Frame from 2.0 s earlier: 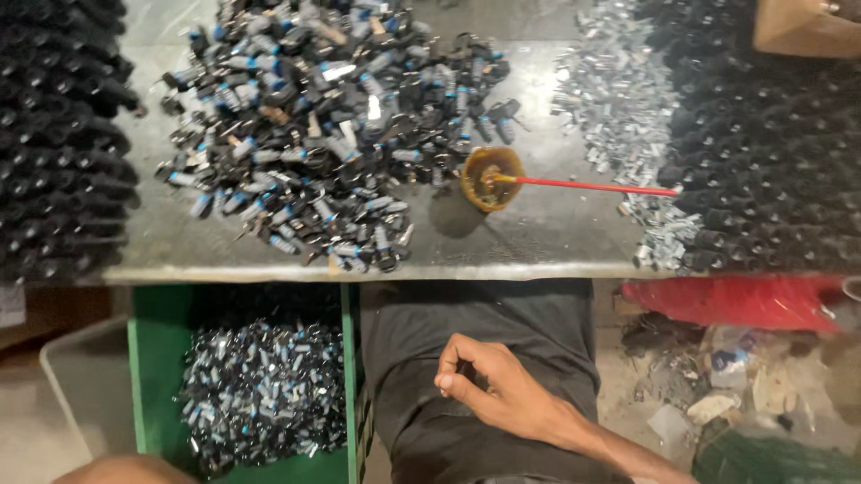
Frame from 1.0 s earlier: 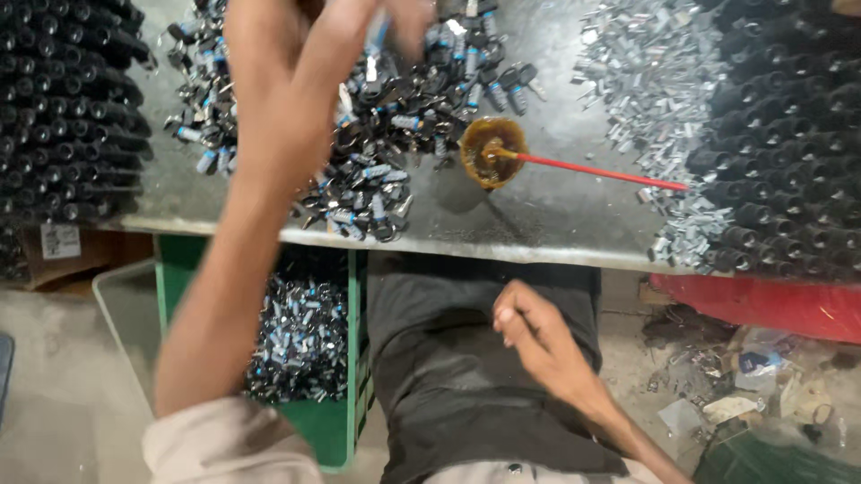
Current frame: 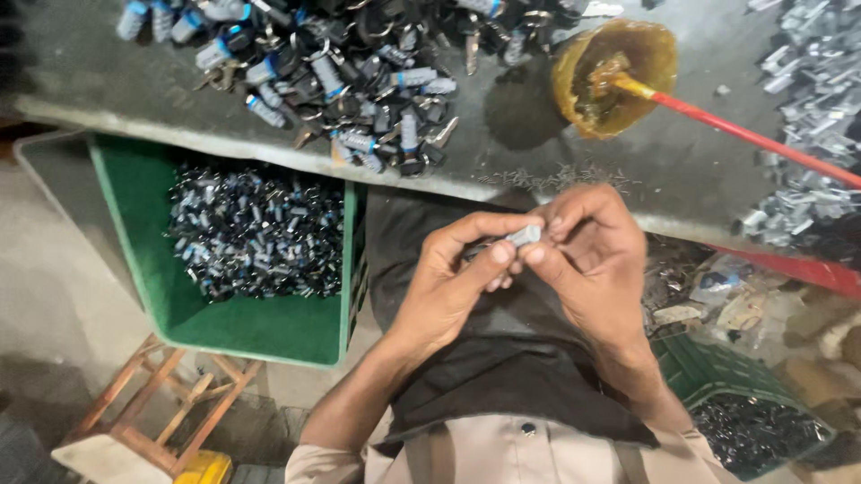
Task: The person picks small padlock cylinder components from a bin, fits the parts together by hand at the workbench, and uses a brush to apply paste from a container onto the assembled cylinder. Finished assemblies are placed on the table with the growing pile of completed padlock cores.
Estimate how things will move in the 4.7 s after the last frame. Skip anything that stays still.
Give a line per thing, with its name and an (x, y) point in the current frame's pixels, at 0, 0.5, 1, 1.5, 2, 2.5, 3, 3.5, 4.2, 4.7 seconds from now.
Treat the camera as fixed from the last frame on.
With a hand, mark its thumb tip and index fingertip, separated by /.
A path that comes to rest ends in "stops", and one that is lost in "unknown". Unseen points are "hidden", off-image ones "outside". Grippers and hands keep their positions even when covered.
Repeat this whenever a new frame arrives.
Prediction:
red-handled paste brush: (756, 140) (788, 135) (714, 143) stops
gray and blue lock cylinder with key: (523, 237) (564, 109) (416, 271) hidden hidden hidden hidden hidden hidden hidden
gray and blue lock cylinder with key: hidden hidden hidden hidden (449, 170) (481, 194) (501, 157) (488, 158) (488, 192) (489, 185)
left hand: (512, 247)/(533, 222) (529, 132)/(555, 119) (417, 260)/(430, 242) (482, 32)/(483, 26) (453, 181)/(471, 174) (512, 199)/(512, 196) (511, 162)/(499, 154) (503, 159)/(486, 168) (506, 195)/(501, 193) (514, 185)/(505, 189)
right hand: (534, 250)/(562, 227) (803, 139)/(807, 134) (676, 165)/(677, 137) (494, 210)/(485, 173) (523, 205)/(523, 196) (534, 201)/(547, 192) (538, 172)/(543, 166) (524, 177)/(526, 174) (523, 202)/(534, 195) (535, 197)/(547, 186)

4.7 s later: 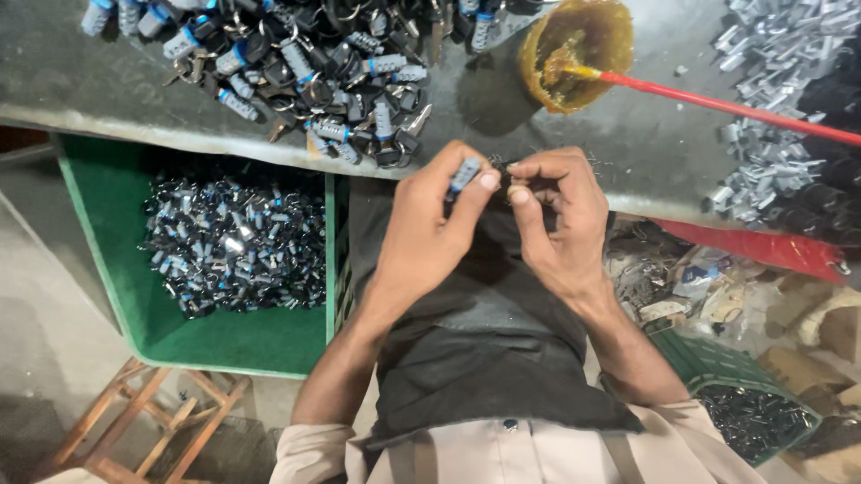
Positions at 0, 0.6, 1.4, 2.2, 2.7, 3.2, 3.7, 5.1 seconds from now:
gray and blue lock cylinder with key: (464, 176) (458, 194) (474, 162) (488, 191) (401, 183) (403, 197) (461, 206) (429, 263)
left hand: (490, 174)/(481, 180) (495, 191)/(492, 195) (494, 156)/(482, 155) (476, 205)/(488, 185) (390, 189)/(412, 178) (404, 217)/(405, 186) (452, 222)/(463, 195) (430, 252)/(426, 226)
right hand: (513, 188)/(525, 175) (504, 205)/(524, 195) (515, 180)/(525, 180) (500, 205)/(516, 201) (475, 183)/(476, 142) (443, 207)/(444, 192) (476, 215)/(494, 210) (611, 154)/(603, 136)

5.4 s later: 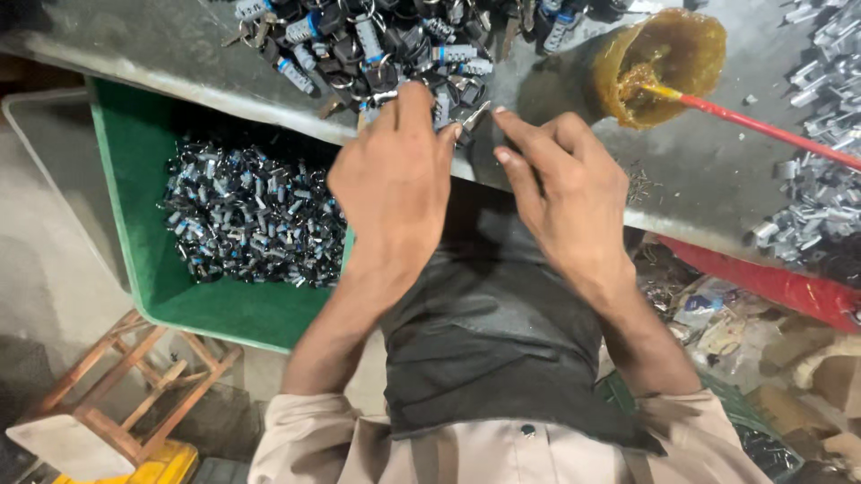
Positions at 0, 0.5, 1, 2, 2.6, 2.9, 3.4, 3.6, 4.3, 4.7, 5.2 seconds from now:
red-handled paste brush: (783, 136) (783, 136) (783, 136) (783, 136) (799, 150) (782, 116) stops
gray and blue lock cylinder with key: (441, 109) (374, 129) (424, 204) (530, 204) (604, 116) (446, 262) hidden hidden hidden hidden hidden
gray and blue lock cylinder with key: hidden hidden hidden hidden hidden hidden hidden hidden hidden (431, 95) outside
left hand: (450, 141)/(421, 131) (360, 128)/(394, 139) (421, 161)/(435, 214) (510, 214)/(531, 196) (561, 137)/(584, 130) (435, 259)/(444, 240) (468, 200)/(463, 180) (453, 125)/(449, 107) (419, 117)/(439, 110) (444, 100)/(436, 77) (536, 17)/outside
right hand: (505, 157)/(505, 120) (489, 191)/(501, 134) (492, 196)/(494, 154) (623, 200)/(664, 154) (809, 160)/(797, 155) (653, 190)/(659, 168) (523, 178)/(527, 149) (493, 188)/(507, 149) (553, 240)/(558, 245) (535, 259)/(542, 253) (511, 242)/(517, 236)

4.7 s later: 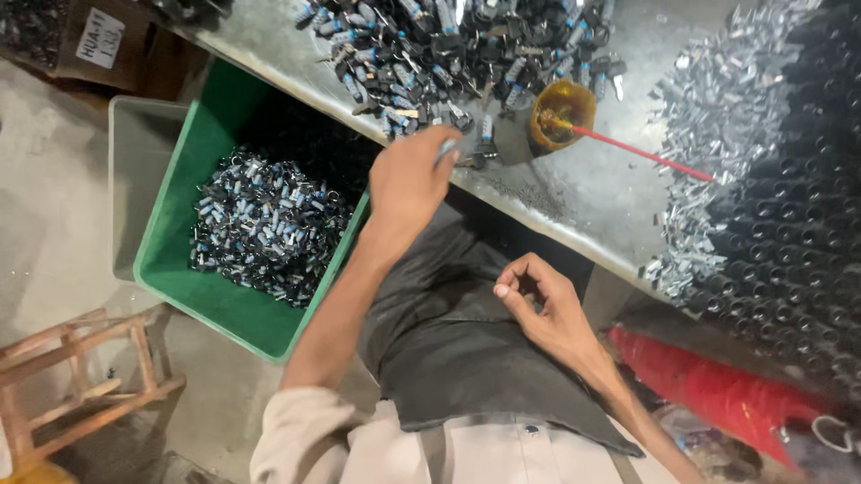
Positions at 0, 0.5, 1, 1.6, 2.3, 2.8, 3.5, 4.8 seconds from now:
red-handled paste brush: (635, 151) (635, 151) (635, 151) (635, 151) (635, 151) (660, 201) (642, 199) (642, 199)
gray and blue lock cylinder with key: (447, 148) (491, 83) (500, 156) (511, 238) (499, 258) (523, 174) hidden hidden
gray and blue lock cylinder with key: (486, 132) (486, 132) (486, 132) (486, 132) (486, 132) (486, 132) (486, 132) (450, 199)
left hand: (454, 153)/(453, 138) (518, 104)/(514, 92) outside (497, 246)/(512, 236) (486, 249)/(507, 244) (500, 177)/(516, 180) (338, 200)/(339, 188) (442, 212)/(458, 200)
right hand: (499, 288)/(506, 286) (483, 270)/(488, 269) (496, 271)/(502, 270) (515, 256)/(530, 254) (515, 270)/(549, 242) (669, 216)/(670, 216) (545, 249)/(545, 233) (473, 232)/(483, 221)

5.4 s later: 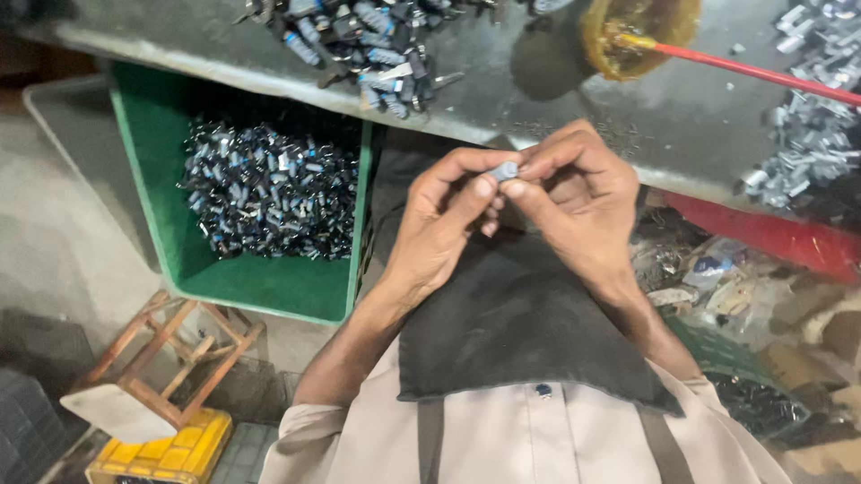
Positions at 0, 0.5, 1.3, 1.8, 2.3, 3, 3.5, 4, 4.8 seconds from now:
red-handled paste brush: (756, 73) (756, 73) (756, 73) (756, 73) (820, 43) (772, 53) stops
gray and blue lock cylinder with key: (502, 172) (507, 173) (518, 188) (585, 80) (568, 57) (377, 206) hidden hidden hidden
left hand: (490, 181)/(509, 163) (496, 183)/(512, 160) (506, 189)/(530, 175) (551, 94)/(571, 85) (534, 78)/(554, 67) (345, 206)/(354, 185) (420, 85)/(423, 56) (434, 87)/(427, 62) (519, 166)/(535, 134)
right hand: (515, 183)/(531, 174) (522, 183)/(542, 174) (524, 201)/(562, 167) (742, 59)/(815, 30) (817, 51)/(814, 32) (648, 139)/(651, 116) (560, 118)/(572, 83) (487, 146)/(502, 84) (543, 165)/(563, 160)

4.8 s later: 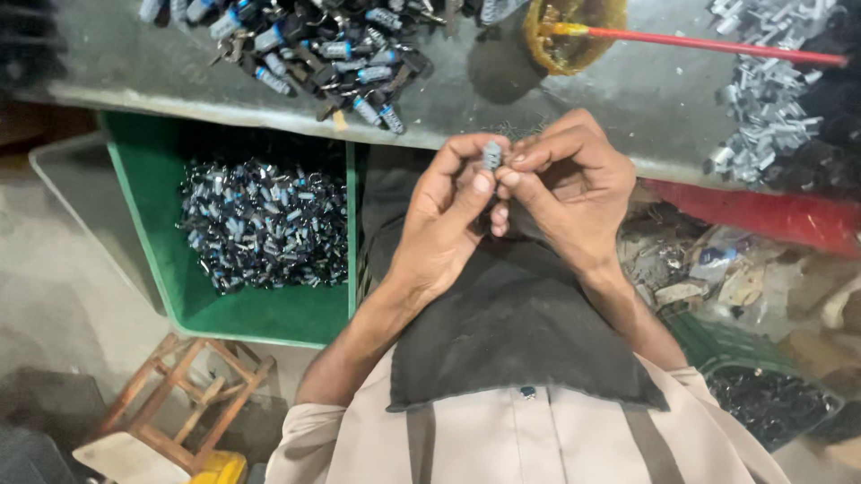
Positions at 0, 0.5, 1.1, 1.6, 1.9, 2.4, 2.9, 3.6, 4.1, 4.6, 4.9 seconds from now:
red-handled paste brush: (700, 44) (700, 44) (700, 44) (700, 44) (700, 44) (700, 44) (715, 71) (673, 78) stops
gray and blue lock cylinder with key: (491, 157) (496, 163) (496, 165) (498, 161) (500, 161) (512, 111) (523, 71) hidden hidden hidden hidden
gray and blue lock cylinder with key: hidden hidden hidden hidden hidden hidden hidden (367, 84) (424, 142) (473, 151) (479, 151)
left hand: (485, 173)/(498, 142) (486, 174)/(504, 149) (488, 173)/(508, 149) (490, 172)/(508, 145) (490, 171)/(507, 143) (487, 131)/(502, 111) (489, 76)/(523, 69) (362, 86)/(380, 78) (427, 146)/(453, 136) (467, 167)/(479, 139) (471, 168)/(487, 143)
right hand: (511, 170)/(528, 163) (512, 173)/(530, 166) (511, 176)/(528, 165) (513, 172)/(529, 160) (517, 172)/(533, 162) (645, 69)/(679, 42) (709, 66)/(708, 57) (479, 164)/(467, 134) (488, 139)/(496, 127) (495, 160)/(506, 151) (499, 161)/(508, 154)

